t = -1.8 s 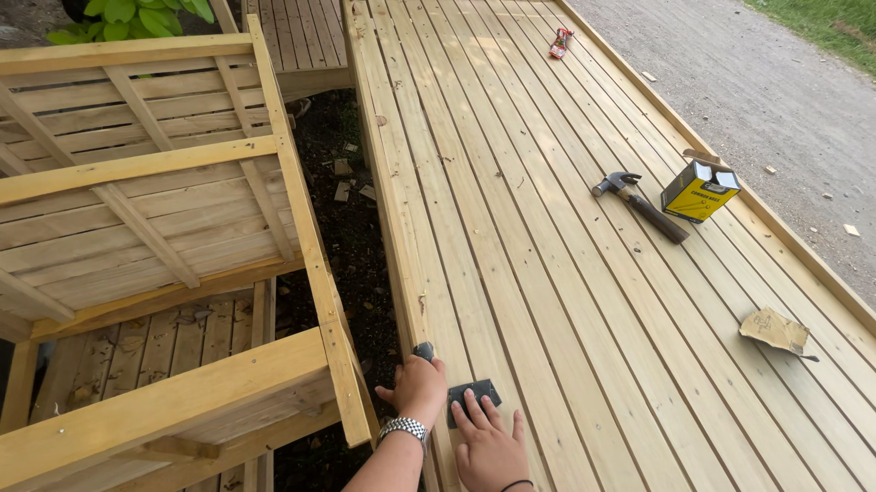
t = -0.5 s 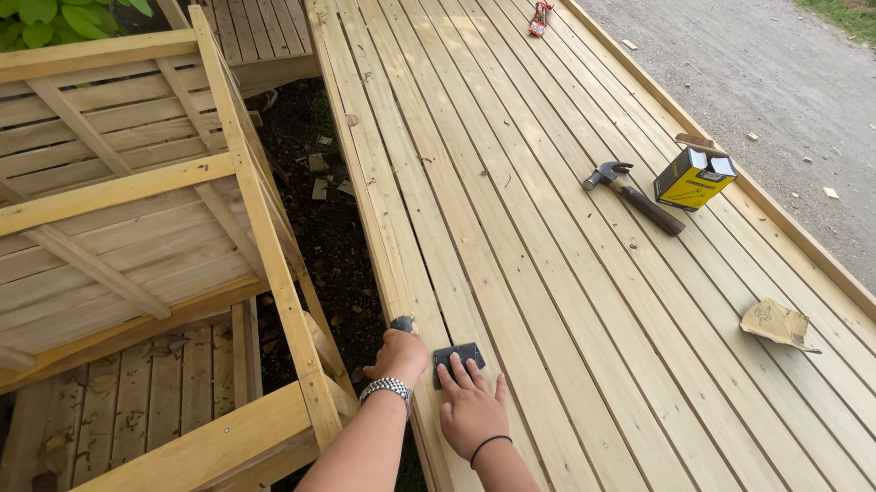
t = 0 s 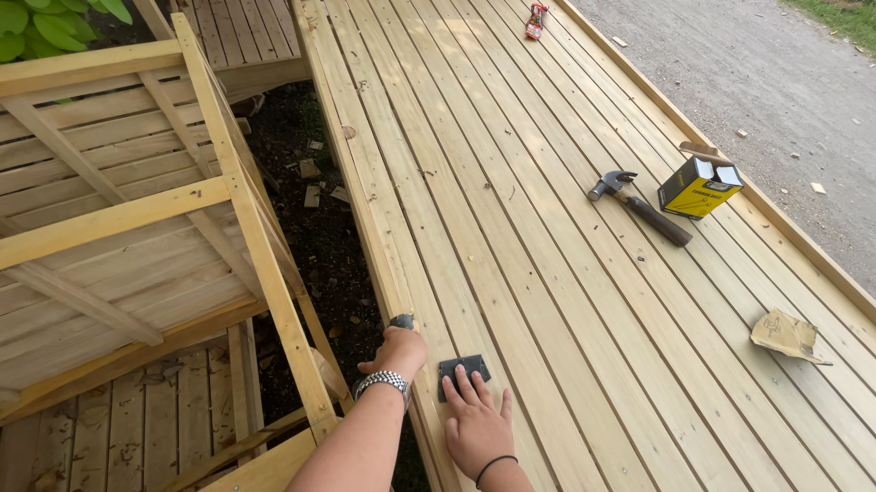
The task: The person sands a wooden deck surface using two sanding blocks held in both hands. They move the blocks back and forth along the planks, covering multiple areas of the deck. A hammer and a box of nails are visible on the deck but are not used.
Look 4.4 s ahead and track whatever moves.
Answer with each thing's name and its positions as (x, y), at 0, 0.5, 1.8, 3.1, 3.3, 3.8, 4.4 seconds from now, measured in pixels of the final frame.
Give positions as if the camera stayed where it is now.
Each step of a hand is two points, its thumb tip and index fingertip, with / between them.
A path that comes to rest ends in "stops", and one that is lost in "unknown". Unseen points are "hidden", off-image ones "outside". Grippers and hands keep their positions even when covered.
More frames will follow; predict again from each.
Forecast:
gray sanding block: (401, 324) (393, 307) (393, 302) (384, 278) (401, 325) (409, 318) (418, 327)
black square sanding pad: (464, 374) (450, 337) (454, 373) (444, 336) (457, 382) (455, 378) (457, 357)
left hand: (411, 333)/(390, 339) (405, 318)/(385, 325) (403, 304)/(383, 314) (397, 283)/(370, 286) (412, 323)/(370, 316) (420, 316)/(378, 295) (431, 323)/(383, 304)
right hand: (456, 421)/(448, 379) (445, 384)/(437, 348) (442, 400)/(436, 368) (423, 370)/(432, 346) (428, 401)/(441, 375) (430, 395)/(440, 375) (427, 393)/(434, 365)

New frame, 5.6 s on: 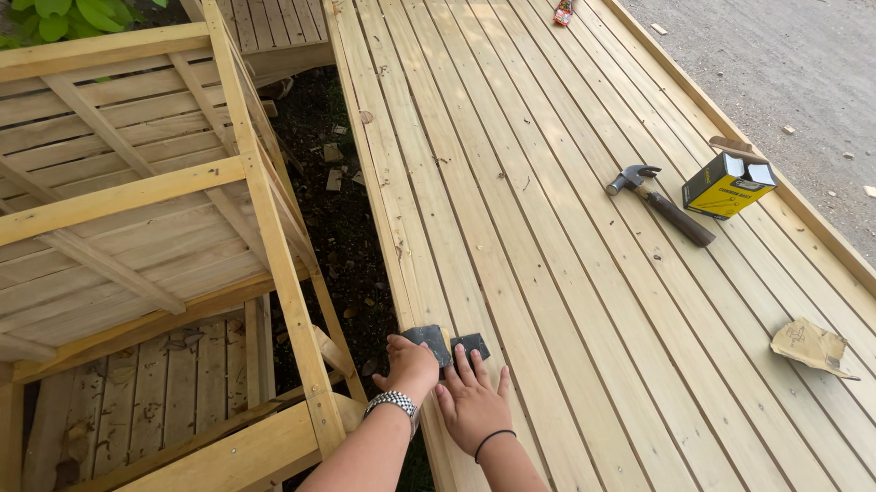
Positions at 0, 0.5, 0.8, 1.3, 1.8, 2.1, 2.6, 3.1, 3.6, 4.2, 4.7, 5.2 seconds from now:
gray sanding block: (427, 344) (426, 348) (419, 320) (414, 302) (410, 289) (417, 316) (411, 300) (417, 305) (410, 290) (410, 294) (392, 285) (484, 362)
black square sanding pad: (467, 350) (467, 359) (456, 354) (455, 341) (455, 330) (463, 372) (458, 368) (478, 384) (501, 393) (511, 426) (502, 394) (569, 434)
left hand: (424, 347)/(390, 337) (424, 342)/(383, 326) (419, 318)/(379, 296) (414, 302)/(375, 280) (412, 291)/(373, 270) (419, 310)/(380, 291) (414, 293)/(375, 271) (419, 300)/(380, 272) (412, 285)/(375, 256) (414, 293)/(376, 261) (399, 283)/(360, 251) (480, 381)/(495, 327)
right hand: (444, 398)/(451, 372) (442, 397)/(447, 359) (439, 392)/(441, 364) (439, 385)/(444, 357) (434, 368)/(442, 340) (439, 387)/(450, 364) (429, 399)/(438, 356) (447, 392)/(458, 357) (465, 413)/(482, 376) (478, 419)/(498, 392) (473, 416)/(489, 382) (558, 455)/(563, 437)

